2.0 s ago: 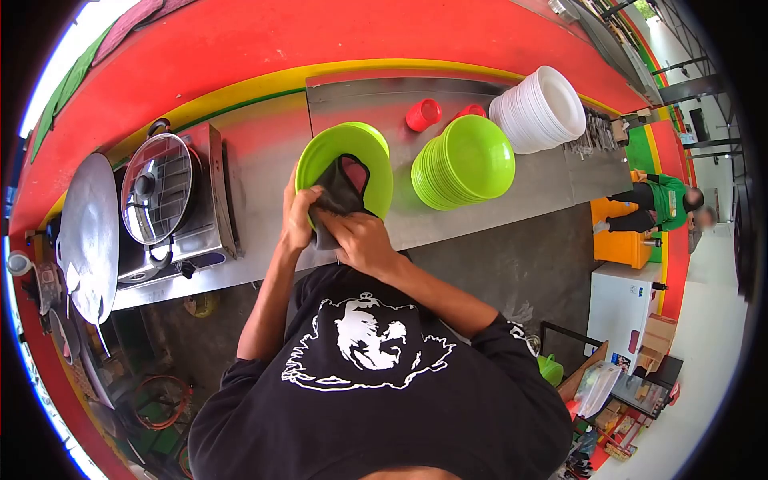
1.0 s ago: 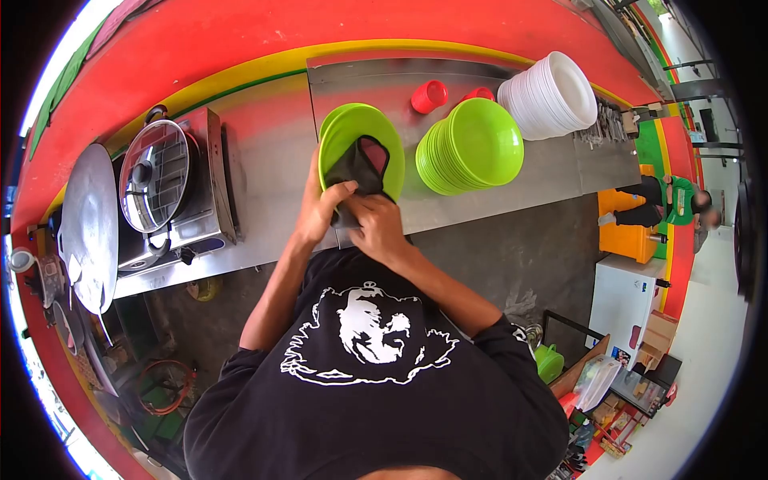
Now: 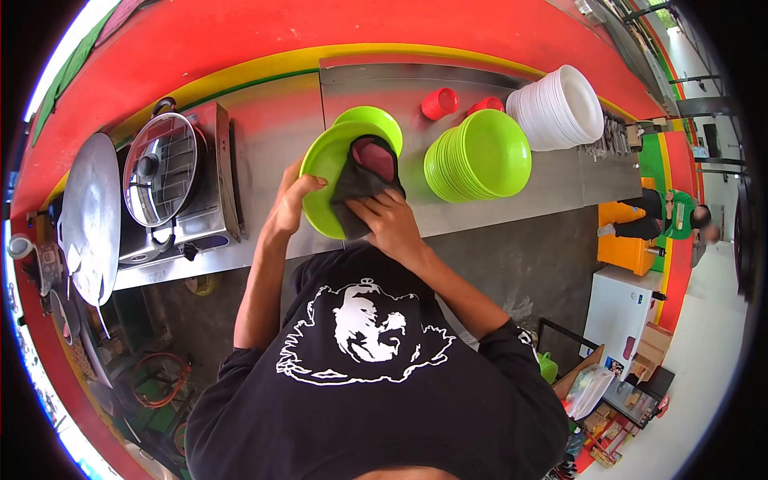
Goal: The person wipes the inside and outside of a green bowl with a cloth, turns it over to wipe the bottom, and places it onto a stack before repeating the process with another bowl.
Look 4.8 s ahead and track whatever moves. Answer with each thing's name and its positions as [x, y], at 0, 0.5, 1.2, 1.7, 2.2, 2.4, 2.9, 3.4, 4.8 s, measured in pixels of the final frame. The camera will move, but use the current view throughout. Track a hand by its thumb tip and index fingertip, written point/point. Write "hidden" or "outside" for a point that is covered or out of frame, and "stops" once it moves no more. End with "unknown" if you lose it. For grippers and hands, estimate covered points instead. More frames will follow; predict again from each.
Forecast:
green plastic bowl: [347, 179] [360, 179] [361, 198] [348, 185] [356, 210] [369, 214] [380, 213] [404, 262] [409, 278]
dark gray and pink cloth: [366, 179] [355, 179] [378, 189] [382, 182] [383, 228] [395, 213] [411, 258] [460, 299] [453, 305]
left hand: [317, 182]/[332, 163] [334, 176]/[345, 156] [336, 179]/[347, 176] [316, 178]/[334, 173] [319, 175]/[341, 183] [329, 178]/[344, 204] [349, 173]/[364, 200] [390, 220]/[398, 237] [392, 235]/[406, 244]
right hand: [369, 226]/[349, 198] [334, 238]/[336, 186] [372, 259]/[357, 205] [350, 242]/[365, 189] [402, 206]/[400, 207] [424, 194]/[418, 179] [416, 257]/[421, 223] [450, 295]/[448, 269] [445, 297]/[443, 271]

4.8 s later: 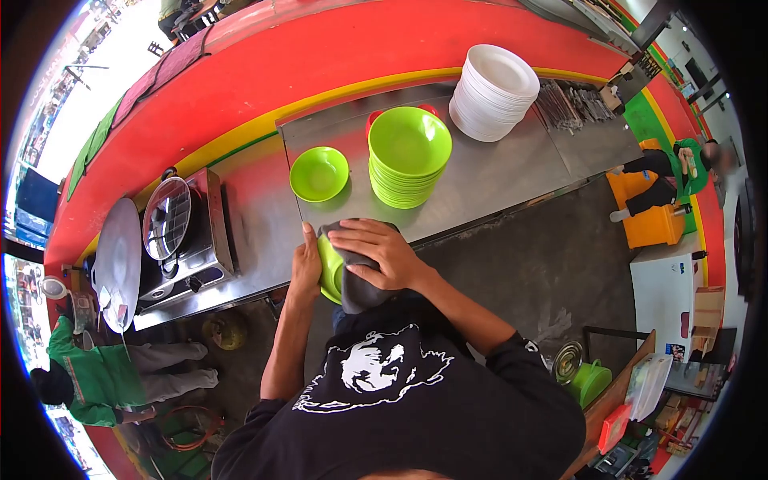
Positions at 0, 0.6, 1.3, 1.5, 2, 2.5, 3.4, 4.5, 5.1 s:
green plastic bowl: [338, 266] [354, 279] [372, 253] [375, 256] [365, 246] [365, 224] [358, 217] [385, 165] [409, 140]
dark gray and pink cloth: [362, 274] [381, 281] [408, 258] [407, 257] [388, 262] [403, 225] [371, 247] [378, 225] [412, 186]
left hand: [305, 223]/[335, 238] [329, 232]/[349, 249] [340, 233]/[358, 236] [345, 232]/[362, 234] [326, 223]/[347, 227] [327, 229]/[349, 222] [325, 195]/[326, 230] [348, 138]/[356, 117] [377, 117]/[380, 100]
right hand: [352, 267]/[336, 237] [369, 279]/[348, 253] [405, 237]/[395, 211] [403, 242]/[390, 215] [386, 253]/[388, 211] [379, 272]/[364, 251] [392, 198]/[387, 194] [421, 180]/[422, 189] [442, 145]/[444, 152]

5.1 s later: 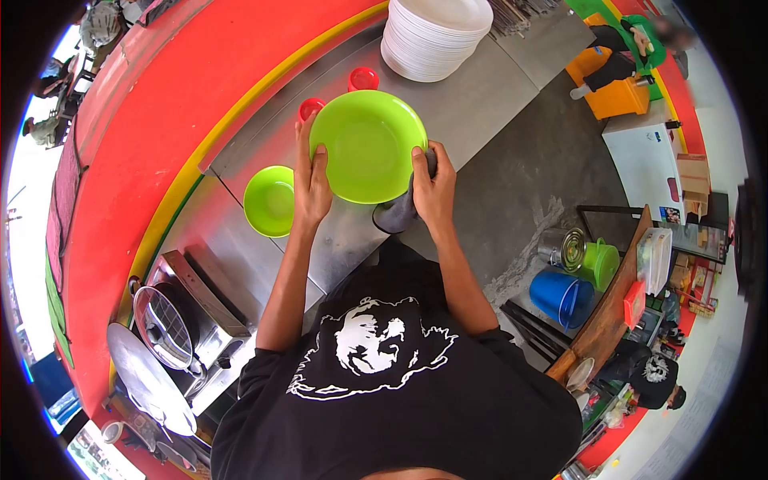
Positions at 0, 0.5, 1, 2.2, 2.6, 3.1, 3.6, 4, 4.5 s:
green plastic bowl: [272, 202] [272, 202] [272, 202] [272, 202] [272, 202] [274, 202] [276, 201] [267, 218] [264, 255]
dark gray and pink cloth: [398, 210] [407, 197] [412, 194] [287, 309] [293, 256] [306, 235] [305, 219] [301, 220] [301, 256]
left hand: [320, 145]/[313, 116] [326, 141]/[317, 115] [311, 159]/[292, 138] [281, 293]/[279, 282] [244, 240]/[243, 227] [243, 224]/[241, 211] [242, 212]/[241, 200] [232, 237]/[234, 218] [230, 269]/[241, 252]
right hand: [416, 148]/[418, 149] [415, 136]/[423, 118] [435, 147]/[436, 155] [302, 318]/[287, 291] [302, 234]/[292, 230] [305, 199]/[305, 197] [298, 183]/[298, 180] [295, 192]/[294, 187] [297, 231]/[295, 221]

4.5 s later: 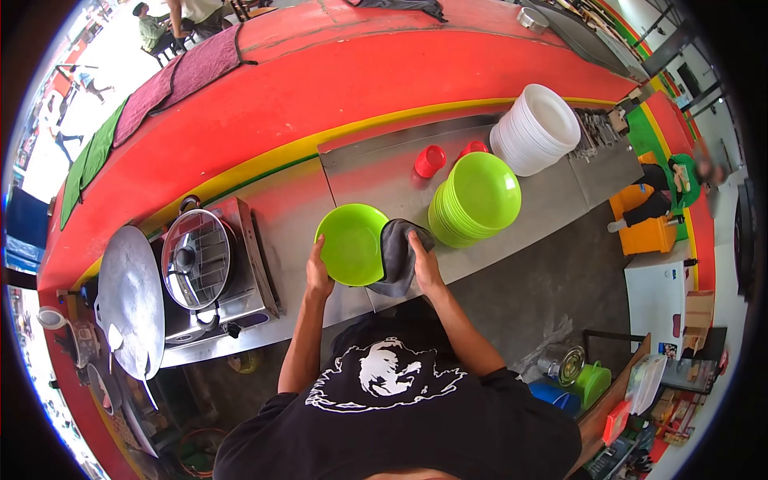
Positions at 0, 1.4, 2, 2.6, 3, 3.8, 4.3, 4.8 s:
green plastic bowl: [354, 245] [369, 270] [370, 265] [382, 262] [369, 278] [364, 280] [374, 281] [370, 279]
dark gray and pink cloth: [398, 256] [381, 292] [384, 290] [398, 291] [382, 289] [377, 279] [375, 293] [382, 284]
left hand: [321, 238]/[336, 232] [341, 256]/[351, 255] [341, 257]/[350, 257] [354, 258]/[363, 257] [346, 256]/[357, 253] [343, 269]/[356, 249] [355, 272]/[368, 250] [348, 266]/[362, 249]
right hand: [412, 232]/[404, 227] [362, 342]/[366, 307] [361, 342]/[364, 312] [349, 341]/[349, 301] [382, 329]/[376, 304] [358, 330]/[362, 288] [354, 342]/[353, 299] [379, 319]/[377, 296]

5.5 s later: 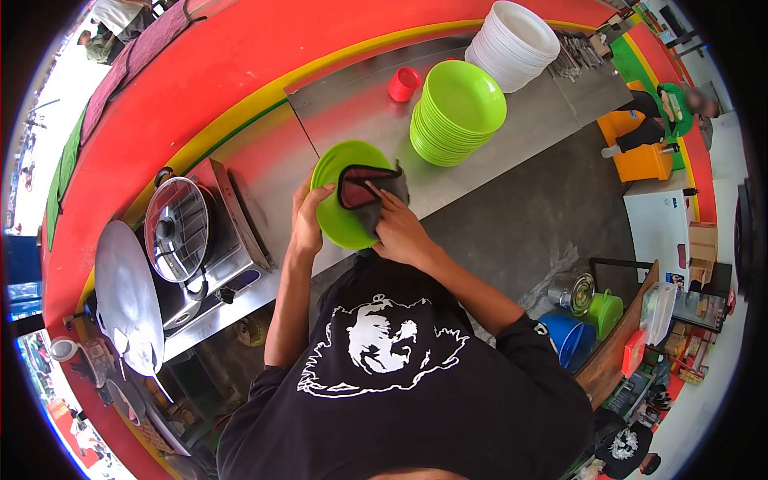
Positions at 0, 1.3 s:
dark gray and pink cloth: [372, 196] [360, 205]
left hand: [327, 187]/[336, 163] [320, 173]/[331, 155]
right hand: [368, 237]/[358, 212] [355, 248]/[342, 224]

